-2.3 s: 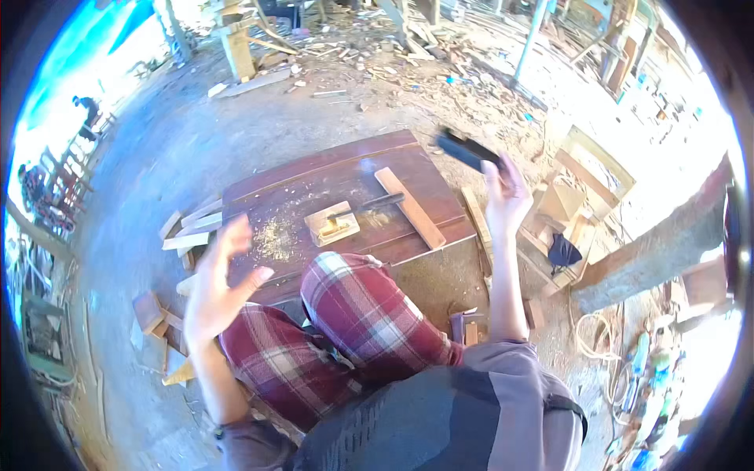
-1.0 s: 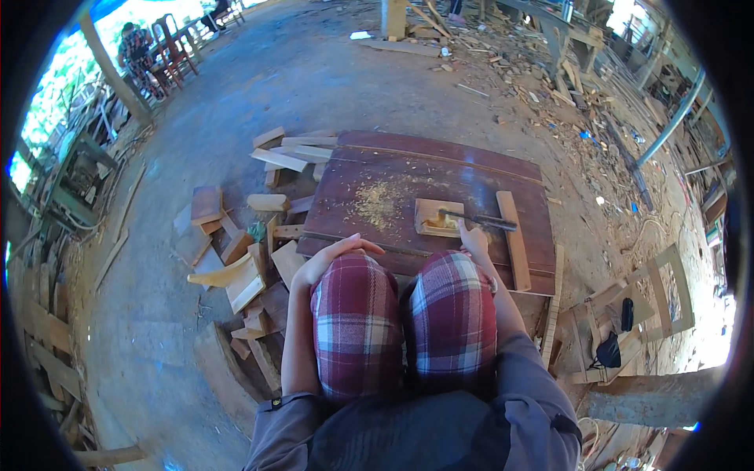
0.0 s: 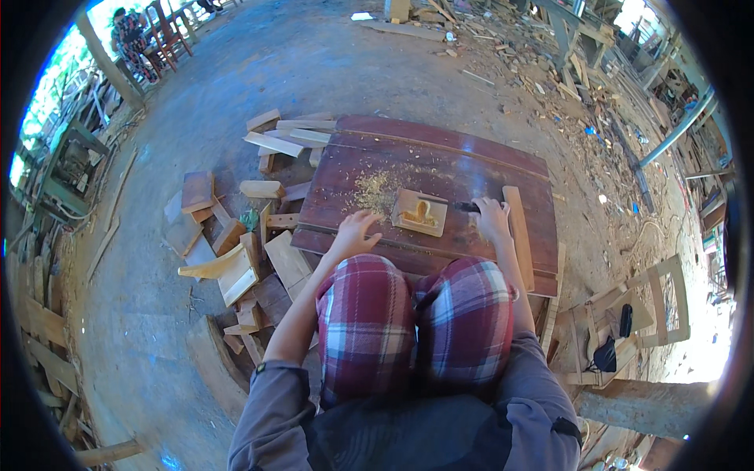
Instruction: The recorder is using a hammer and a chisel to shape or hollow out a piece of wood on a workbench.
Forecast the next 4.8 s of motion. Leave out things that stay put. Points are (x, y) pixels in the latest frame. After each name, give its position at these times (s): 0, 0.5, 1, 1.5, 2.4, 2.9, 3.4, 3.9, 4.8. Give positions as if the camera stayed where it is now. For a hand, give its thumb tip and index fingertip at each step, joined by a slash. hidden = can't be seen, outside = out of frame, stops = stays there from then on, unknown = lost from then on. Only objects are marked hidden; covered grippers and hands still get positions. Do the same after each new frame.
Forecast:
dark-handled chisel: (469, 207) (465, 213) (458, 229) (471, 219) (471, 228) (478, 234) (466, 214) (428, 177) (441, 197)
carved wooden block: (419, 213) (409, 216) (400, 224) (377, 187) (371, 209) (384, 207) (383, 218) stops
left hand: (378, 234)/(379, 214) (398, 237)/(395, 216) (392, 231)/(376, 204) (372, 200)/(362, 193) (356, 220)/(358, 207) (368, 207)/(365, 202) (365, 218)/(361, 192) (398, 181)/(393, 141) (453, 196)/(451, 184)
right hand: (471, 215)/(474, 201) (477, 218)/(486, 210) (472, 235)/(476, 235) (479, 223)/(487, 224) (478, 231)/(486, 229) (487, 238)/(493, 236) (472, 205)/(481, 197) (425, 167)/(432, 157) (495, 237)/(514, 240)

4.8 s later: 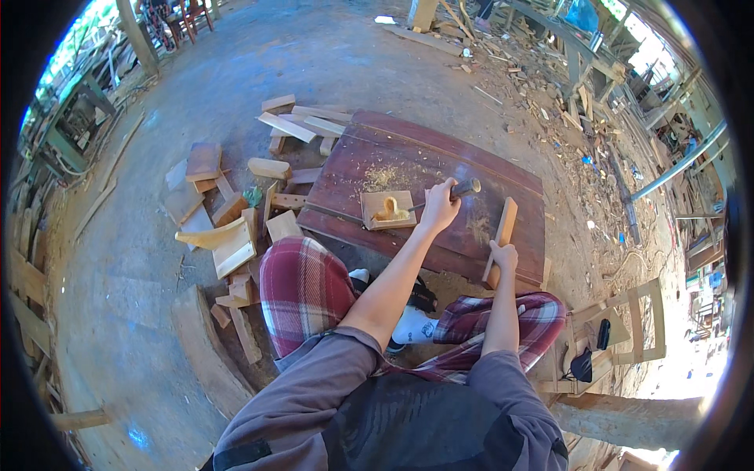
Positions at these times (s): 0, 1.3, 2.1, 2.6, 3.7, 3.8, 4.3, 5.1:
dark-handled chisel: (448, 195) (437, 191) (435, 182) (432, 173) stops
long wooden mallet stick: (501, 241) (485, 198) (496, 172) (500, 160) (476, 175) (480, 172) (498, 170) (473, 183)
left hand: (457, 197)/(457, 187) (446, 191)/(443, 181) (444, 180)/(440, 170) (438, 172)/(432, 162) stops
right hand: (488, 244)/(506, 249) (475, 213)/(495, 200) (490, 196)/(509, 176) (488, 170)/(504, 163) (476, 177)/(489, 170) (471, 184)/(485, 175) (481, 172)/(495, 173) (471, 183)/(484, 182)

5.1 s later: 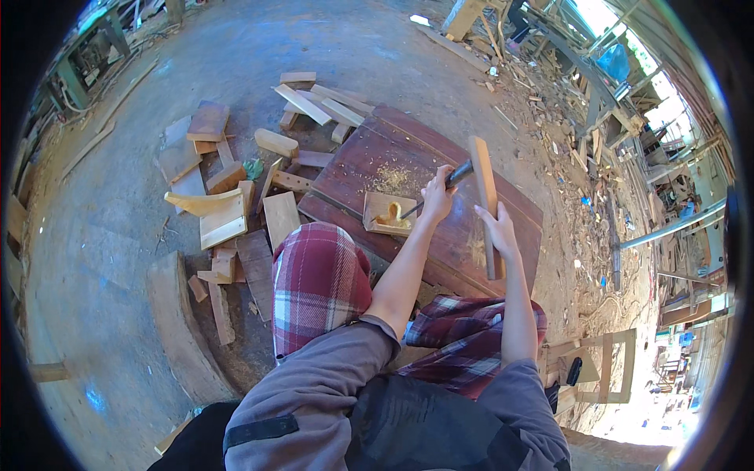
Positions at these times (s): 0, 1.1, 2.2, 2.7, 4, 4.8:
dark-handled chisel: (445, 184) (450, 173) (329, 168) (340, 167) (402, 172) (436, 187)
long wooden mallet stick: (488, 206) (514, 205) (453, 234) (450, 257) (454, 242) (463, 245)
left hand: (455, 188)/(450, 169) (458, 176)/(457, 150) (338, 144)/(319, 149) (341, 153)/(324, 151) (416, 171)/(404, 152) (453, 191)/(453, 167)
right hand: (485, 205)/(495, 207) (502, 206)/(513, 207) (457, 260)/(464, 230) (456, 281)/(459, 254) (458, 267)/(463, 242) (465, 267)/(470, 241)

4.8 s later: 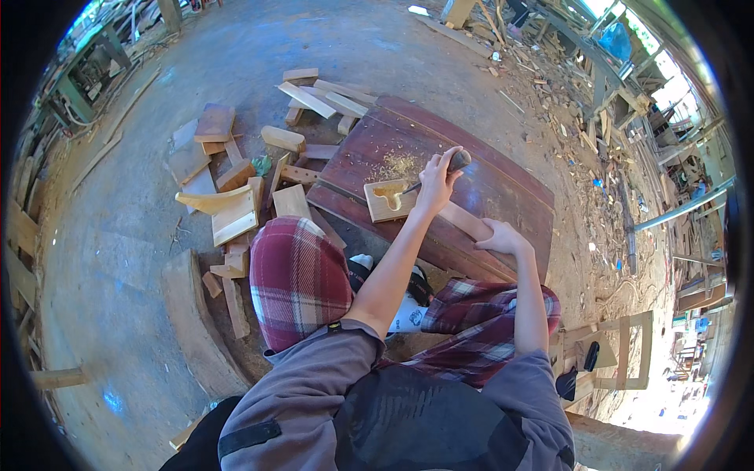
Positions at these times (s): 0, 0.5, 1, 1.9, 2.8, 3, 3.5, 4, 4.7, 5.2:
dark-handled chisel: (442, 170) (438, 168) (437, 167) (445, 170) (438, 162) (433, 163) (435, 163) (433, 162) (424, 157) (421, 161)
long wooden mallet stick: (474, 227) (484, 218) (488, 213) (494, 203) (505, 203) (506, 201) (506, 201) (504, 202) (494, 173) (480, 177)
left hand: (459, 172)/(457, 148) (455, 168)/(451, 140) (454, 167)/(450, 139) (461, 172)/(463, 149) (454, 161)/(452, 138) (449, 159)/(444, 135) (451, 158)/(446, 134) (449, 161)/(445, 137) (440, 152)/(428, 132) (440, 153)/(430, 132)
right hand: (477, 249)/(481, 223) (487, 243)/(492, 218) (491, 239)/(497, 216) (487, 216)/(500, 204) (496, 218)/(506, 207) (497, 217)/(507, 206) (499, 218)/(508, 206) (499, 221)/(507, 208) (481, 189)/(494, 174) (475, 193)/(489, 171)

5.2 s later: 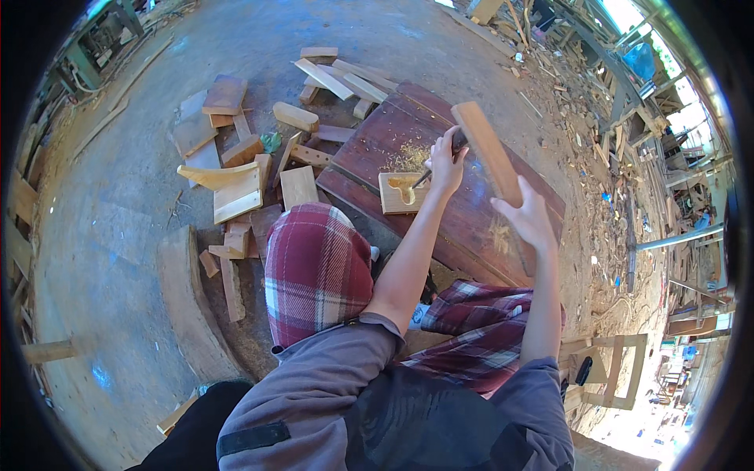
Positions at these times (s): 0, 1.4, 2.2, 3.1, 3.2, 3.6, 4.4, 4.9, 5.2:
long wooden mallet stick: (504, 183) (526, 190) (531, 182) (528, 185) (528, 186) (526, 188) (507, 175) (487, 181) (488, 188)
left hand: (464, 150)/(456, 128) (457, 145)/(449, 123) (457, 153)/(449, 129) (455, 148)/(444, 125) (454, 149)/(443, 126) (448, 150)/(436, 128) (450, 152)/(437, 131) (457, 153)/(447, 132) (455, 157)/(446, 136)
right hand: (498, 198)/(514, 177) (516, 203)/(531, 191) (517, 200)/(531, 184) (514, 209)/(533, 185) (513, 208)/(534, 183) (513, 211)/(536, 185) (491, 197)/(511, 170) (477, 200)/(500, 185) (481, 205)/(503, 191)

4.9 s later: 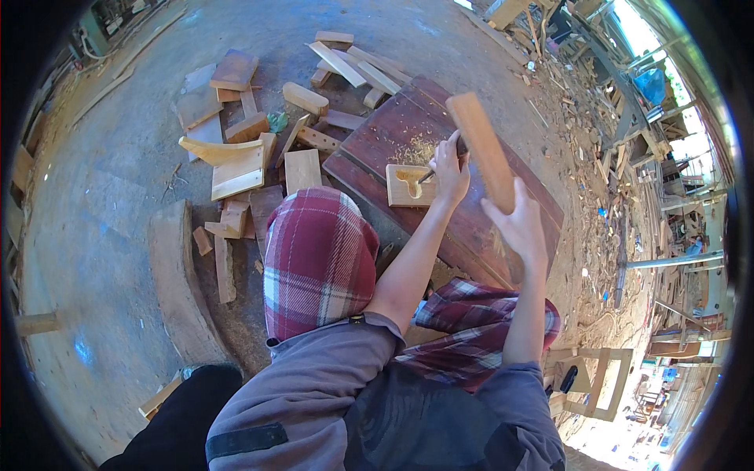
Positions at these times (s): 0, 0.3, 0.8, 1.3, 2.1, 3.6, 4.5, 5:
long wooden mallet stick: (497, 181) (497, 188) (512, 188) (524, 188) stops
left hand: (467, 151)/(460, 129) (464, 155)/(458, 132) (464, 142)/(455, 119) (462, 144)/(453, 122) (458, 141)/(448, 119) (456, 141)/(444, 121) (454, 144)/(442, 125) (451, 143)/(437, 124)
right hand: (487, 199)/(509, 187) (489, 204)/(511, 193) (498, 205)/(516, 197) (510, 204)/(528, 191) (506, 205)/(526, 191) (504, 195)/(518, 188) stops

